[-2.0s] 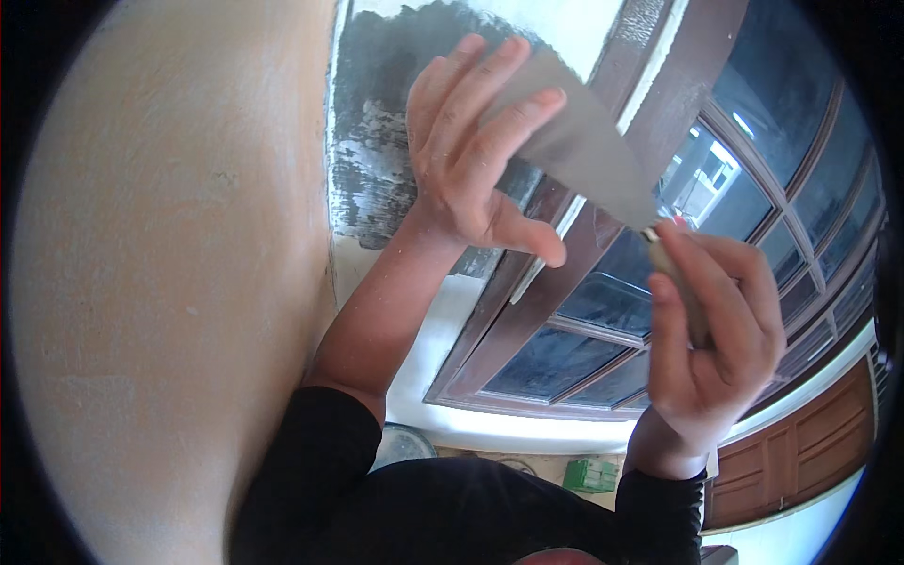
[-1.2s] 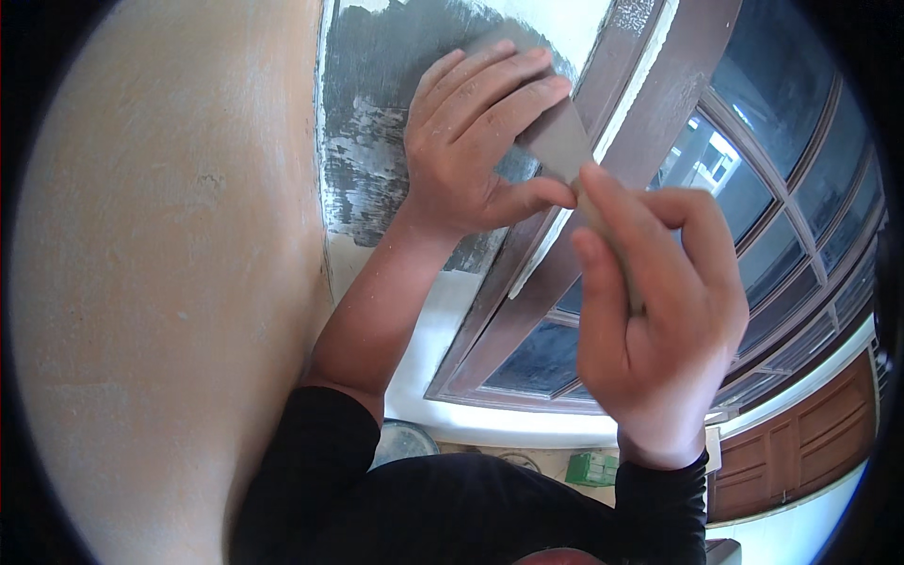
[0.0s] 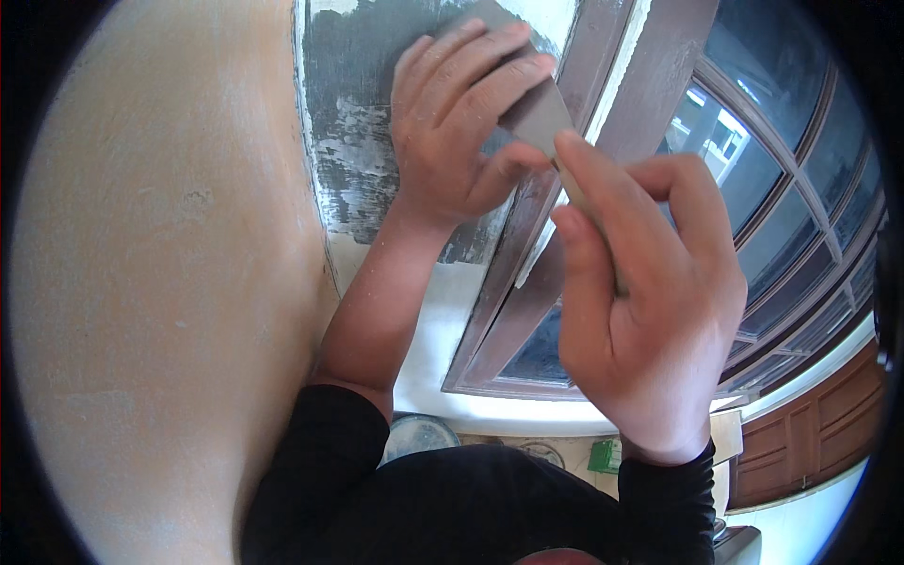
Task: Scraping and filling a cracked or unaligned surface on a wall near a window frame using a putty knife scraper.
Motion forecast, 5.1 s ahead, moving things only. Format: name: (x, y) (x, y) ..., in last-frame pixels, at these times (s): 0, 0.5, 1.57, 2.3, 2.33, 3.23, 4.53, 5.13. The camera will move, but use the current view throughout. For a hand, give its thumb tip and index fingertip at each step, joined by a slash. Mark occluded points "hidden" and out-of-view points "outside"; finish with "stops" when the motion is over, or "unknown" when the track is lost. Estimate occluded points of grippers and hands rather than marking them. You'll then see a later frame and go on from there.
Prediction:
metal putty knife with beige handle: (547, 130) (540, 128) (543, 126) (564, 150) (565, 148) (561, 144) (556, 126) (543, 123)
left hand: (562, 172)/(551, 71) (547, 169)/(546, 81) (523, 152)/(526, 68) (538, 171)/(541, 90) (537, 166)/(540, 86) (537, 165)/(538, 85) (521, 148)/(530, 70) (503, 120)/(509, 68)
right hand: (579, 212)/(576, 156) (574, 217)/(567, 159) (573, 223)/(570, 146) (591, 273)/(596, 206) (590, 267)/(594, 192) (591, 255)/(595, 178) (586, 255)/(599, 179) (579, 265)/(587, 167)

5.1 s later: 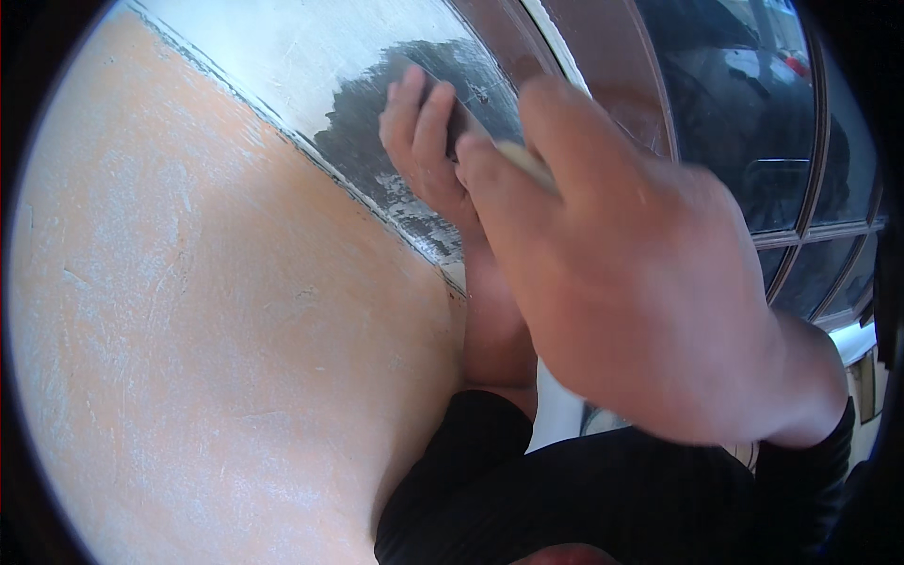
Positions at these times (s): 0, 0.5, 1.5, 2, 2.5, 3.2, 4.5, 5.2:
metal putty knife with beige handle: (473, 127) (461, 120) (522, 158) (480, 140) (467, 126) (460, 117) (443, 131) (572, 136)
left hand: (471, 133)/(448, 88) (475, 116)/(448, 83) (464, 229)/(413, 86) (509, 172)/(447, 87) (475, 132)/(435, 87) (466, 139)/(439, 74) (461, 121)/(438, 96) (566, 155)/(519, 73)
right hand: (546, 241)/(488, 156) (542, 235)/(496, 168) (614, 229)/(574, 184) (554, 211)/(513, 165) unknown

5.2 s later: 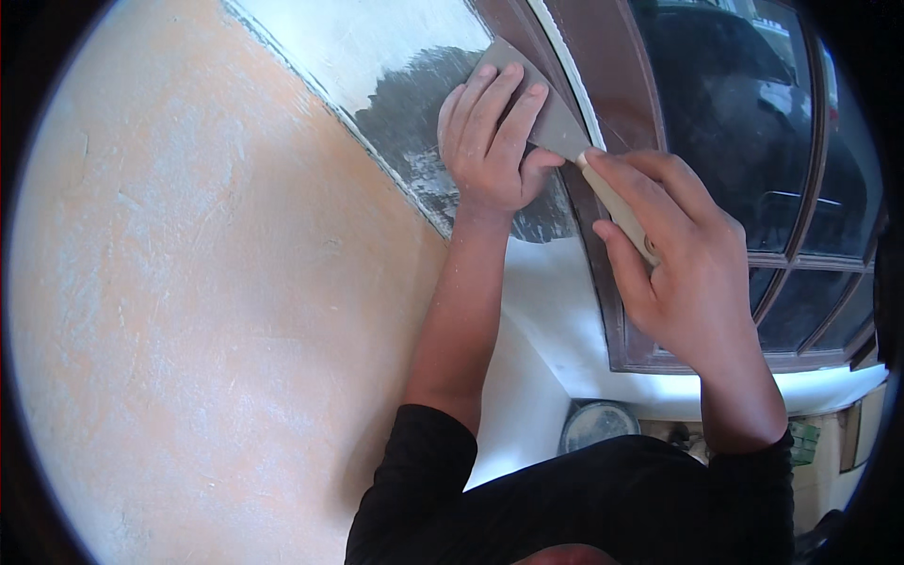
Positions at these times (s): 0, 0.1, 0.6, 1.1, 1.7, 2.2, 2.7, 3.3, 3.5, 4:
metal putty knife with beige handle: (569, 141) (567, 149) (555, 140) (541, 142) (557, 148) (555, 136) (533, 143) (551, 138) (549, 144) (543, 134)
left hand: (563, 156)/(535, 84) (570, 169)/(543, 92) (559, 159)/(528, 74) (546, 167)/(518, 77) (561, 172)/(547, 81) (562, 146)/(535, 77) unknown
right hand: (628, 224)/(602, 165) (624, 233)/(602, 175) (619, 221)/(574, 159) (590, 221)/(562, 159) (594, 220)/(568, 152) (594, 210)/(578, 144) (580, 211)/(556, 145) (589, 210)/(565, 143) (592, 215)/(561, 147) (587, 204)/(554, 141)

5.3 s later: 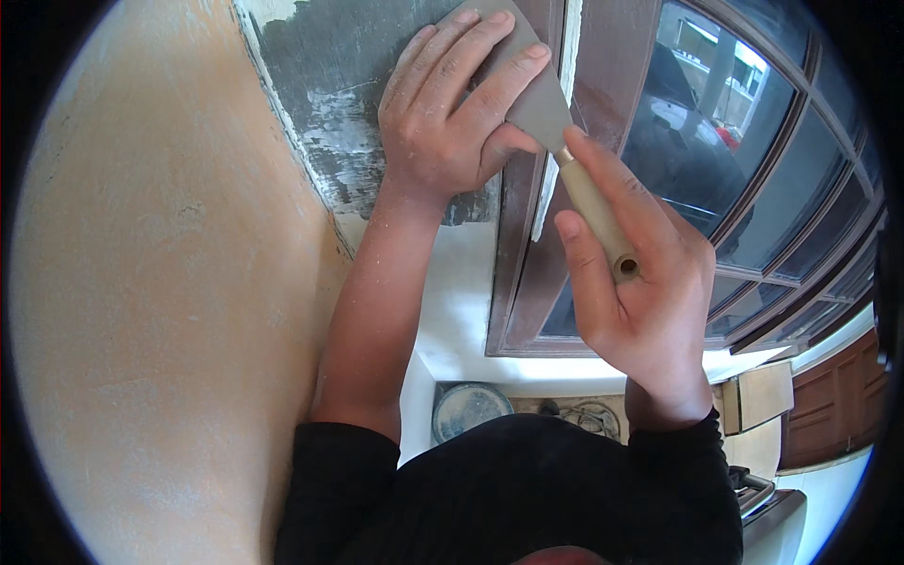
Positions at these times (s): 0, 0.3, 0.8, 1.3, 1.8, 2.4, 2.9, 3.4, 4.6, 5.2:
metal putty knife with beige handle: (549, 130) (562, 154) (557, 135) (564, 127) (567, 111) (558, 119) (561, 102) (553, 110) (559, 117) (562, 109)
left hand: (554, 155)/(548, 65) (561, 180)/(554, 84) (558, 157)/(546, 58) (562, 152)/(547, 50) (560, 135)/(540, 36) (551, 145)/(536, 42) (553, 126)/(528, 30) (534, 125)/(509, 28) (547, 133)/(540, 41) (545, 122)/(535, 39)
right hand: (583, 223)/(581, 145) (592, 244)/(593, 170) (590, 228)/(588, 151) (617, 232)/(604, 150) (631, 209)/(612, 131) (616, 224)/(601, 148) (628, 200)/(616, 125) (616, 208)/(595, 129) (616, 222)/(600, 154) (629, 214)/(612, 145)

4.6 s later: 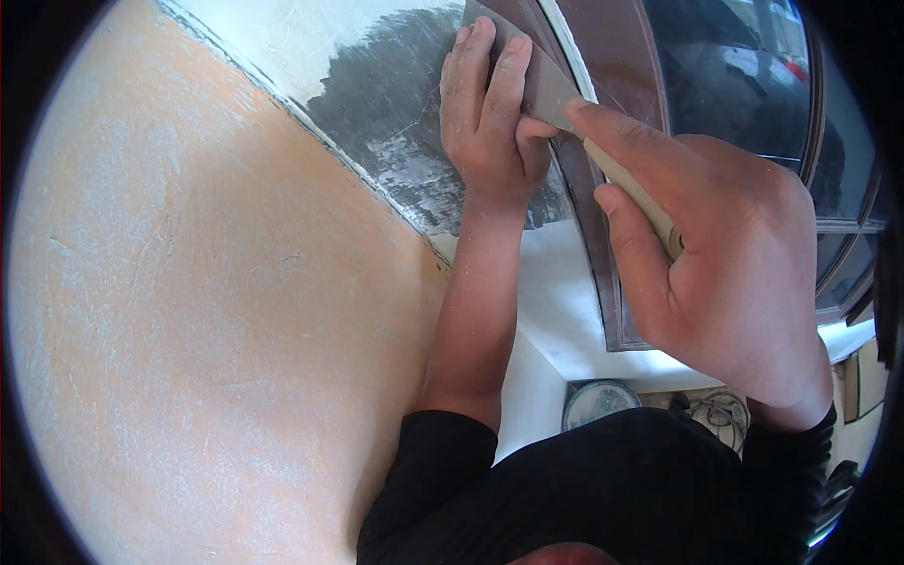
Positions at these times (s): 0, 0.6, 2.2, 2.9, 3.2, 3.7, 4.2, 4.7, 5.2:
metal putty knife with beige handle: (559, 109) (559, 100) (538, 92) (521, 78) (518, 89) (499, 92) (598, 128) (729, 332) (625, 407)
left hand: (556, 128)/(526, 39) (555, 116)/(521, 39) (528, 115)/(497, 33) (515, 108)/(484, 31) (514, 111)/(480, 32) (502, 108)/(467, 30) (551, 177)/(493, 53) (513, 73)/(377, 24) (576, 370)/(582, 371)
right hand: (645, 198)/(602, 134) (651, 186)/(609, 121) (619, 169)/(566, 100) (607, 147)/(560, 85) (602, 165)/(552, 104) (587, 154)/(534, 95) (689, 222)/(660, 158) (755, 386)/(751, 361) (669, 415)/(658, 385)

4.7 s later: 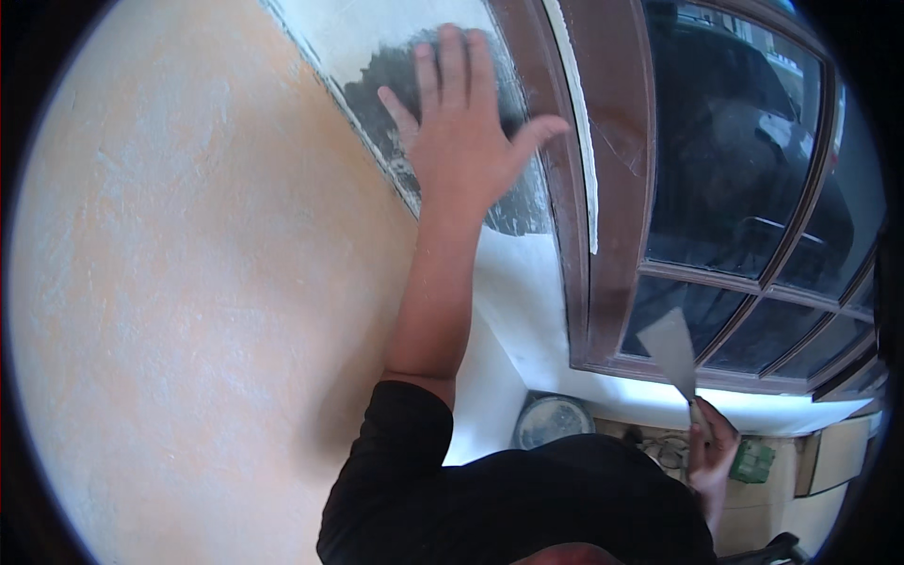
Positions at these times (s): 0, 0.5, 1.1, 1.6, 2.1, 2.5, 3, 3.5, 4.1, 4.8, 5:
metal putty knife with beige handle: (681, 374) (571, 420) (547, 423) (563, 415) (624, 388) (653, 368) (643, 368) (592, 315) (599, 374) (599, 341) (592, 342)
left hand: (536, 105)/(434, 35) (534, 377)/(539, 379) (506, 416)/(506, 406) (523, 401)/(520, 394) (536, 149)/(458, 68) (485, 263)/(475, 244) (430, 359)/(454, 313) (439, 379)/(477, 335) (551, 355)/(545, 340) (545, 345)/(550, 344) (537, 335)/(535, 332)
right hand: (696, 429)/(697, 405) (610, 437)/(605, 407) (574, 444)/(573, 422) (592, 438)/(592, 415) (652, 403)/(644, 378) (685, 383)/(676, 360) (669, 381)/(658, 360) (623, 345)/(619, 318) (638, 385)/(625, 359) (644, 351)/(627, 351) (630, 371)/(623, 343)

